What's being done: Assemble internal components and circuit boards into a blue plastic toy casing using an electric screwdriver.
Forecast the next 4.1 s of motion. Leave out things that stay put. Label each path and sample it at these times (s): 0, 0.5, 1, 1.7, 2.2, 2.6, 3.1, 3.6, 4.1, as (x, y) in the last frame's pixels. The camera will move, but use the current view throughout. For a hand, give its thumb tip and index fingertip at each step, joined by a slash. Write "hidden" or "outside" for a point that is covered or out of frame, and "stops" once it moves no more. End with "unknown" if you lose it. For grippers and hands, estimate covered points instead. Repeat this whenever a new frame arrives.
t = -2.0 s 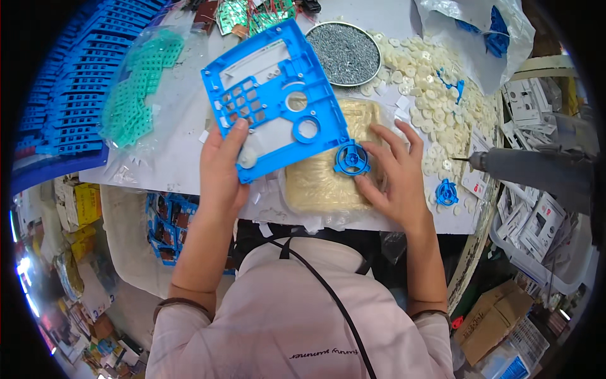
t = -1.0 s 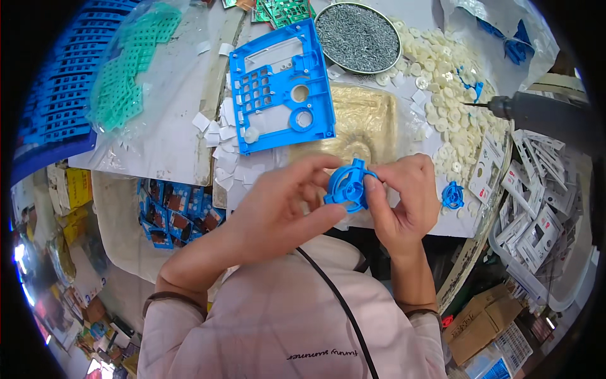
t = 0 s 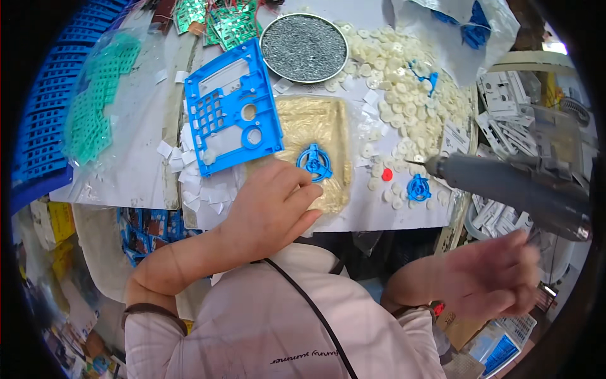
gray electric screwdriver: (511, 187) (506, 158) (470, 82) (515, 84) (431, 159) (410, 141) (393, 138) (393, 143) (388, 137)
left hand: (310, 218)/(321, 187) (357, 169)/(352, 158) (330, 180)/(322, 179) (461, 120)/(445, 125) (294, 214)/(293, 210) (295, 213)/(300, 200) (295, 214)/(301, 201) (297, 210)/(297, 205) (299, 211)/(301, 200)
right hand: (488, 288)/(535, 271) (412, 151)/(447, 63) (383, 82)/(400, 52) (364, 104)/(374, 94) (340, 151)/(359, 110) (325, 141)/(340, 105) (305, 171)/(316, 132) (339, 157)/(342, 118) (332, 151)/(336, 111)

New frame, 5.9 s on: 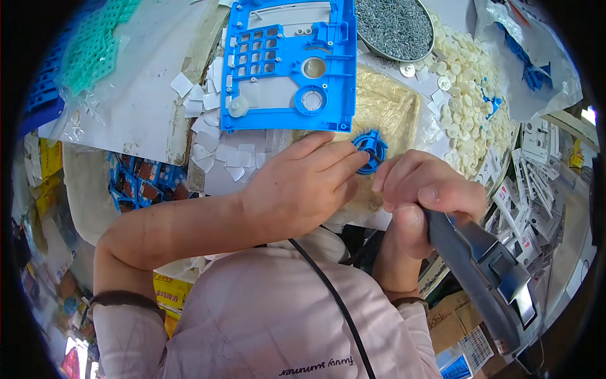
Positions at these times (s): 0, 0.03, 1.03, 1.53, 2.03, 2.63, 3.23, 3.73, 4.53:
gray electric screwdriver: (469, 265) (469, 265) (509, 193) (491, 250) (482, 262) (505, 226) (514, 218) stops
left hand: (338, 196)/(358, 174) (338, 197)/(359, 174) (335, 203)/(342, 189) (337, 201)/(349, 186) (338, 199)/(351, 183) (332, 205)/(340, 193) (335, 206)/(343, 193) stops
right hand: (391, 216)/(433, 189) (391, 216)/(432, 189) (433, 152)/(456, 122) (413, 185)/(451, 166) (404, 201)/(444, 188) (435, 182)/(469, 151) (438, 170)/(466, 135) (438, 170)/(465, 132) (423, 167)/(450, 133)

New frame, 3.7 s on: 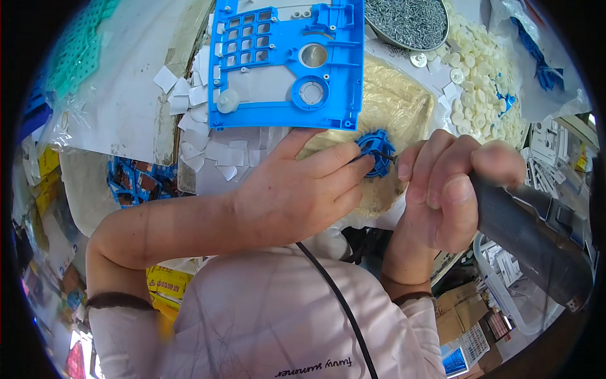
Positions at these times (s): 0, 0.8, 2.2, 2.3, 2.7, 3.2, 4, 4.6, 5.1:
blue plastic ring piece: (373, 154) (373, 154) (365, 152) (369, 153) (355, 256) (367, 202) hidden hidden hidden
blue plastic ring piece: hidden hidden hidden hidden hidden hidden hidden (498, 94) (436, 228)
gray electric screwdriver: (526, 233) (522, 233) (585, 202) stops
left hand: (335, 206)/(344, 192) (333, 205)/(345, 187) (315, 212)/(305, 207) (317, 215)/(303, 211) (325, 193)/(317, 199) (332, 223)/(317, 226) (293, 183)/(268, 193) (312, 187)/(307, 191) (382, 223)/(381, 220)
right hand: (454, 185)/(488, 144) (437, 181)/(471, 143) (386, 144)/(405, 128) (383, 142)/(398, 138) (376, 242)/(371, 238) (370, 208)/(363, 213) (505, 103)/(509, 98) (507, 96)/(511, 92) (425, 234)/(445, 237)

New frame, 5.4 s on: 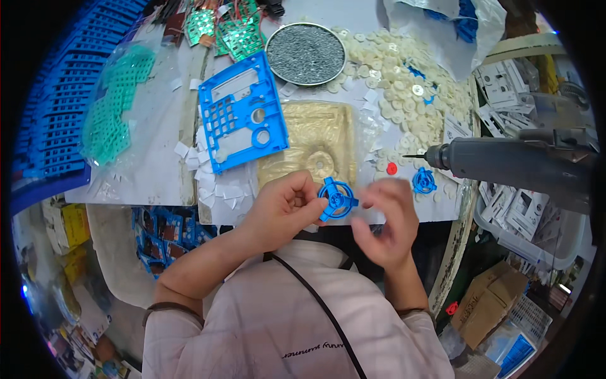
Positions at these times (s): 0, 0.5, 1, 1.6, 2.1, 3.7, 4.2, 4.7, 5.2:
blue plastic toy casing: (242, 113) (242, 113) (244, 111) (321, 151) (310, 145) (305, 151) stops
blue plastic ring piece: (336, 200) (321, 165) (322, 167) hidden hidden hidden hidden hidden hidden
small white plastic disc: hidden hidden hidden hidden hidden (280, 189) (297, 206) (328, 169) (324, 166)
left hand: (324, 205)/(315, 205) (308, 209)/(302, 204) (234, 182)/(228, 179) (291, 217)/(285, 212) (283, 212)/(277, 207) (268, 211)/(260, 206) (299, 214)/(287, 214) (303, 189)/(298, 185) (298, 194)/(298, 188)
right hand: (349, 217)/(354, 200) (331, 155)/(339, 154) (280, 118)/(289, 90) (359, 179)/(359, 156) (353, 167)/(346, 143) (296, 204)/(290, 190) (311, 212)/(310, 202) (335, 171)/(344, 172) (328, 169)/(339, 172)

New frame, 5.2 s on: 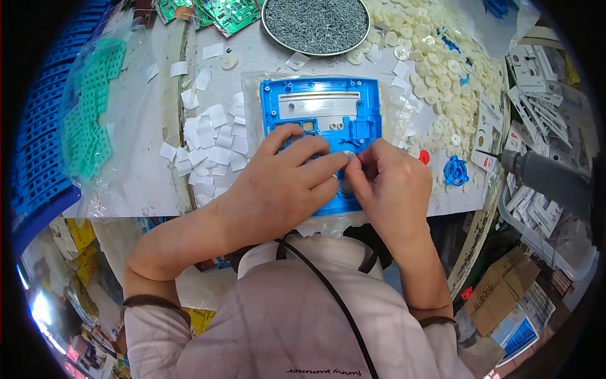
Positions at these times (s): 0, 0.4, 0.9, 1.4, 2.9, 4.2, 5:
gray electric screwdriver: (551, 180) (551, 180) (544, 44) (544, 50) (518, 222) (552, 137) (554, 118)
left hand: (316, 194)/(316, 187) (326, 182)/(328, 176) (288, 196)/(273, 203) (310, 206)/(286, 222) (335, 213)/(340, 177) (151, 167)/(148, 159) (115, 120)/(106, 105)
right hand: (351, 161)/(365, 165) (513, 249)/(531, 226) unknown

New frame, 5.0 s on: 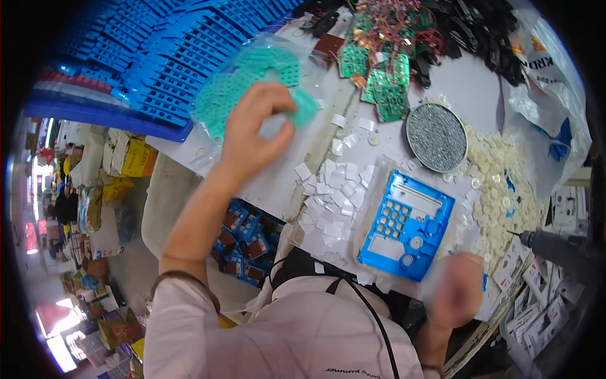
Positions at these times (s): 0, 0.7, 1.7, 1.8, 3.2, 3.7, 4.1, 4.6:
green rubber keypad: (301, 108) (378, 264) (393, 219) (392, 218) (403, 225) hidden hidden hidden
brown and green circuit board with wires: hidden hidden hidden hidden (414, 129) (349, 208) (350, 218) (337, 203)
left hand: (286, 122)/(291, 108) (356, 265)/(368, 246) (365, 240)/(377, 229) (364, 240)/(377, 229) (384, 151)/(378, 139) (337, 194)/(342, 177) (332, 202)/(343, 189) (307, 185)/(321, 170)
right hand: (441, 273)/(448, 263) (394, 270)/(396, 254) (403, 218)/(410, 197) (402, 220)/(411, 195) (406, 207)/(420, 144) (397, 197)/(332, 207) (387, 215)/(377, 208) (398, 237)/(395, 229)

